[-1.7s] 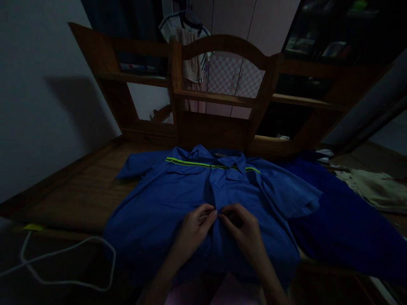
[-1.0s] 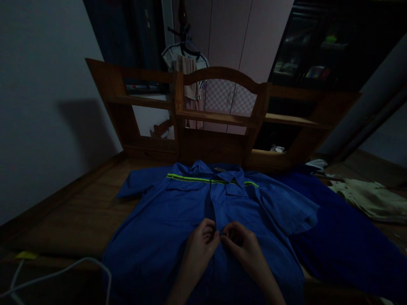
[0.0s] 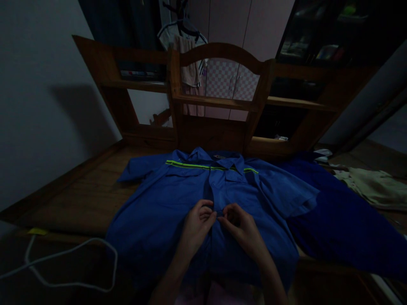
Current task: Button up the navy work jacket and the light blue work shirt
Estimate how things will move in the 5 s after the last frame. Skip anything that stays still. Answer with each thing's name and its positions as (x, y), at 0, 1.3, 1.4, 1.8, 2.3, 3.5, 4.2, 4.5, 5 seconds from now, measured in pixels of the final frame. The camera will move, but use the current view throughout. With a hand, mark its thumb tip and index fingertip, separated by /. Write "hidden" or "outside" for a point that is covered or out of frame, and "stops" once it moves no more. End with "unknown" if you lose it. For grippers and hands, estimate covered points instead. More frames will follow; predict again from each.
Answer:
light blue work shirt: (207, 210) (207, 210) (207, 211) (207, 211) (206, 211) (212, 216) (216, 202) (215, 203) (212, 208)
left hand: (217, 212)/(214, 205) (220, 218)/(221, 210) (219, 218)/(221, 211) (217, 216)/(218, 213) (216, 215)/(218, 214) (142, 202)/(134, 202) (176, 158)/(167, 149) (207, 226)/(205, 202) (147, 226)/(169, 215)
right hand: (221, 218)/(224, 215) (226, 212)/(224, 219) (226, 212)/(224, 219) (226, 212)/(225, 219) (225, 212)/(225, 218) (279, 224)/(288, 234) (267, 175)/(270, 163) (242, 214)/(237, 195) (280, 214)/(273, 210)

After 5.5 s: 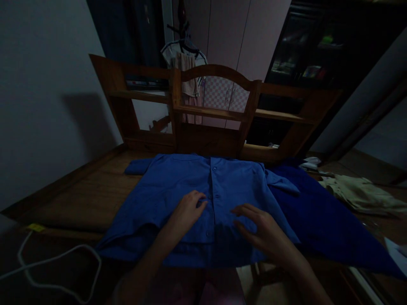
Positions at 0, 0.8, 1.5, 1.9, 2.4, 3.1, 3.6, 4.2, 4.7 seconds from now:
right hand: (239, 223)/(230, 215) (221, 205)/(217, 197) (220, 203)/(218, 203) (216, 203)/(216, 202) (215, 204)/(214, 203) (215, 201)/(215, 201) (215, 203)/(210, 200) (216, 202)/(212, 198) (216, 203)/(214, 202)

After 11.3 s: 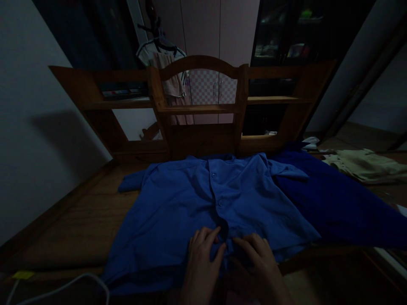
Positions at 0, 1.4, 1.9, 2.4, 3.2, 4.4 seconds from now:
left hand: (221, 243)/(223, 228) (222, 237)/(228, 233) (226, 234)/(228, 231) (225, 229)/(223, 233) (226, 226)/(224, 226) (225, 225)/(223, 221)
right hand: (239, 254)/(234, 240) (240, 246)/(231, 237) (233, 234)/(234, 236) (232, 232)/(232, 232) (234, 232)/(232, 232) (235, 234)/(231, 234)

